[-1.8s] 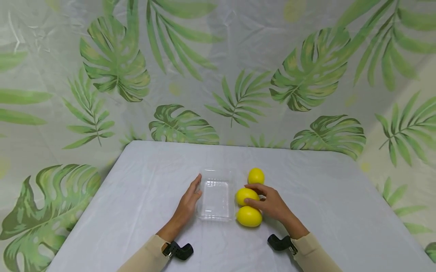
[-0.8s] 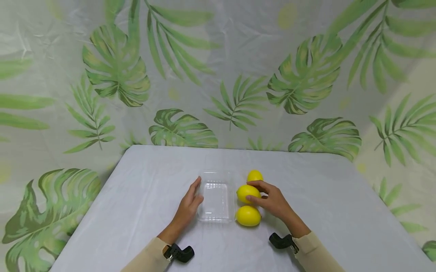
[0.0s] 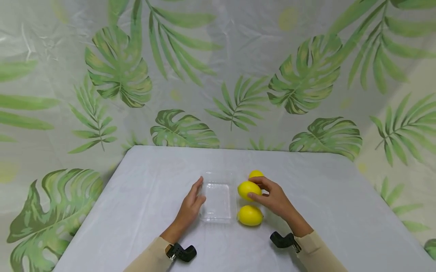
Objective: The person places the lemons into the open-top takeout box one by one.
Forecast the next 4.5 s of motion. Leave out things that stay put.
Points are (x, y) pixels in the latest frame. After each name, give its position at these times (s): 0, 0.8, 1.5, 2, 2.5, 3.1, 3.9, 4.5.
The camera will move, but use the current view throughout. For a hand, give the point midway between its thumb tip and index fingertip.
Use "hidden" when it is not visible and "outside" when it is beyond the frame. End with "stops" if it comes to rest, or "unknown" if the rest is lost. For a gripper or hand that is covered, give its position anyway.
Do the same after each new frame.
yellow lemon: (249, 191) (234, 191) (215, 203) (213, 209) stops
right hand: (251, 186) (234, 188) (215, 202) (212, 207) (212, 208) (213, 208) (224, 203) (240, 198)

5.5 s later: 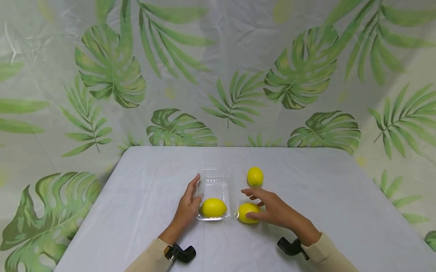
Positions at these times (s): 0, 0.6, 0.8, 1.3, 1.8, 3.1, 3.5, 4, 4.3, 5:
yellow lemon: (249, 213) (249, 213) (249, 213) (249, 214) (250, 214) (250, 209) (251, 208) (250, 204) (251, 202) (246, 197)
right hand: (246, 202) (248, 208) (246, 210) (247, 212) (247, 212) (249, 208) (250, 205) (251, 203) (251, 200) (246, 195)

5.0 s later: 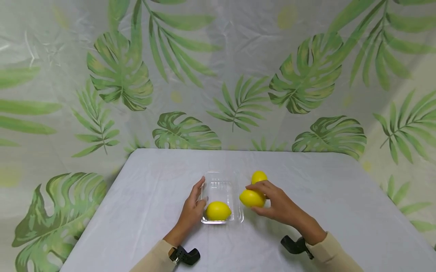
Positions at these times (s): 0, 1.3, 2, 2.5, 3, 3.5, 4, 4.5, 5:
yellow lemon: (252, 198) (236, 191) (229, 190) (225, 191) (224, 192) (224, 193) stops
right hand: (251, 198) (235, 190) (228, 189) (225, 190) (224, 191) (223, 193) (223, 196) stops

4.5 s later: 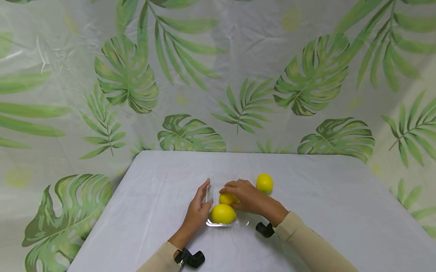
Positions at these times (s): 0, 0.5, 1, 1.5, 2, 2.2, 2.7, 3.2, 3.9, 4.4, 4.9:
right hand: (228, 199) (228, 199) (228, 198) (236, 193) (246, 189) (249, 188) (255, 183) (260, 183) (263, 184) stops

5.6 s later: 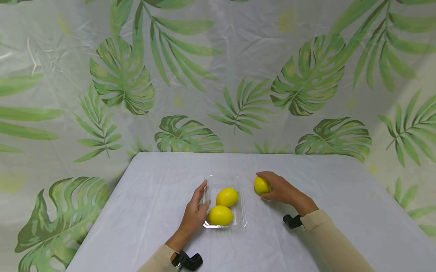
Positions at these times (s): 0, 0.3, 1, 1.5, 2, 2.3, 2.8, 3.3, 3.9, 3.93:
yellow lemon: (262, 184) (262, 184) (262, 184) (261, 184) (259, 181) (257, 178) (250, 174) (245, 176) (234, 178) (234, 178)
right hand: (262, 184) (262, 184) (262, 183) (261, 182) (259, 180) (257, 177) (249, 175) (242, 176) (232, 178) (232, 178)

